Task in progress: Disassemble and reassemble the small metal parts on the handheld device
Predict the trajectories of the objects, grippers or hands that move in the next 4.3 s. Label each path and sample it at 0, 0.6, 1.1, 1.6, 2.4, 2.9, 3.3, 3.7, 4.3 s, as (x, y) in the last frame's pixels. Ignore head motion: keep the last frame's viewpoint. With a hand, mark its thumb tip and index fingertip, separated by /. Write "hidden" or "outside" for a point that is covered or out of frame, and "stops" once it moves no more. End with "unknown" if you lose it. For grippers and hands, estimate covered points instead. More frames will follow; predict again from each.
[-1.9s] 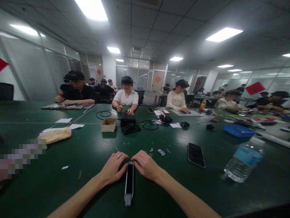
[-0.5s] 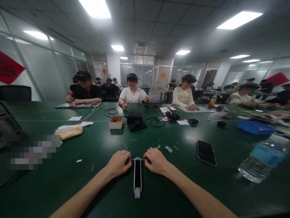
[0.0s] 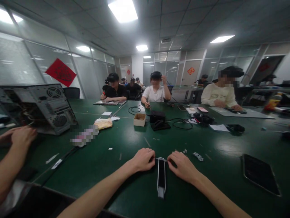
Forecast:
left hand: (154, 160)/(153, 160) (154, 158)/(154, 159) (155, 159)/(155, 159) (157, 161)/(157, 161) (157, 159)/(157, 159) (158, 160)/(157, 161) (158, 160)/(157, 161) (157, 160)/(157, 161) (160, 161)/(159, 159)
right hand: (170, 161)/(169, 164) (170, 162)/(168, 163) (170, 161)/(167, 162) (169, 161)/(167, 163) (184, 149)/(182, 150) (192, 152)/(189, 153) (188, 153)/(188, 156) (186, 152)/(186, 153) (170, 157)/(169, 159)

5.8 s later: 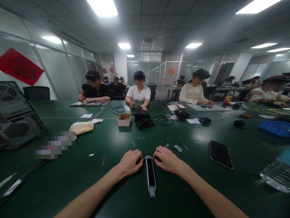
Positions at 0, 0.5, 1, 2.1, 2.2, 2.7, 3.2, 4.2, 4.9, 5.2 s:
right hand: (156, 160)/(155, 160) (156, 159)/(155, 159) (156, 159)/(154, 159) (154, 159)/(153, 159) (154, 159)/(153, 159) (155, 159)/(154, 158) (155, 160)/(154, 158) (170, 145)/(168, 143) (169, 150)/(168, 152) (162, 151)/(161, 152)

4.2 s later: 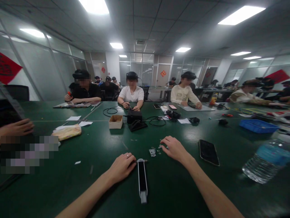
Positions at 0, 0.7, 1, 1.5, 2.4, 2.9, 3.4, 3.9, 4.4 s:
right hand: (162, 148)/(160, 146) (161, 154)/(161, 155) (154, 155)/(153, 156) (149, 162)/(148, 163) (149, 164)/(148, 164) (147, 164)/(146, 164) (156, 152)/(156, 152) (159, 152)/(158, 153) (158, 151)/(160, 152)

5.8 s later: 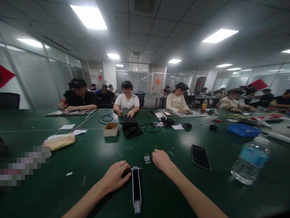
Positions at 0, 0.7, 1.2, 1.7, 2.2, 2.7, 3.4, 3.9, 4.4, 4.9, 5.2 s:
right hand: (155, 157)/(154, 159) (154, 157)/(153, 158) (157, 158)/(157, 160) (156, 157)/(156, 156) (136, 173)/(134, 174) (136, 172)/(135, 173) (143, 170)/(141, 170) (142, 170)/(142, 171) (142, 170)/(141, 170) (142, 170)/(142, 170) (152, 154)/(151, 155)

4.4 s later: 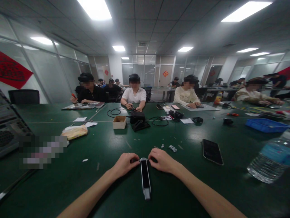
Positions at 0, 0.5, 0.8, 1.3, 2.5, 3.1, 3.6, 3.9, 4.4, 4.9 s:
right hand: (151, 160)/(150, 161) (151, 160)/(150, 160) (160, 147)/(159, 147) (162, 148)/(158, 146) (161, 148)/(161, 149) (147, 158)/(145, 160) (145, 160)/(143, 163) (146, 157)/(145, 159) (152, 160)/(151, 160) (152, 161)/(150, 161)

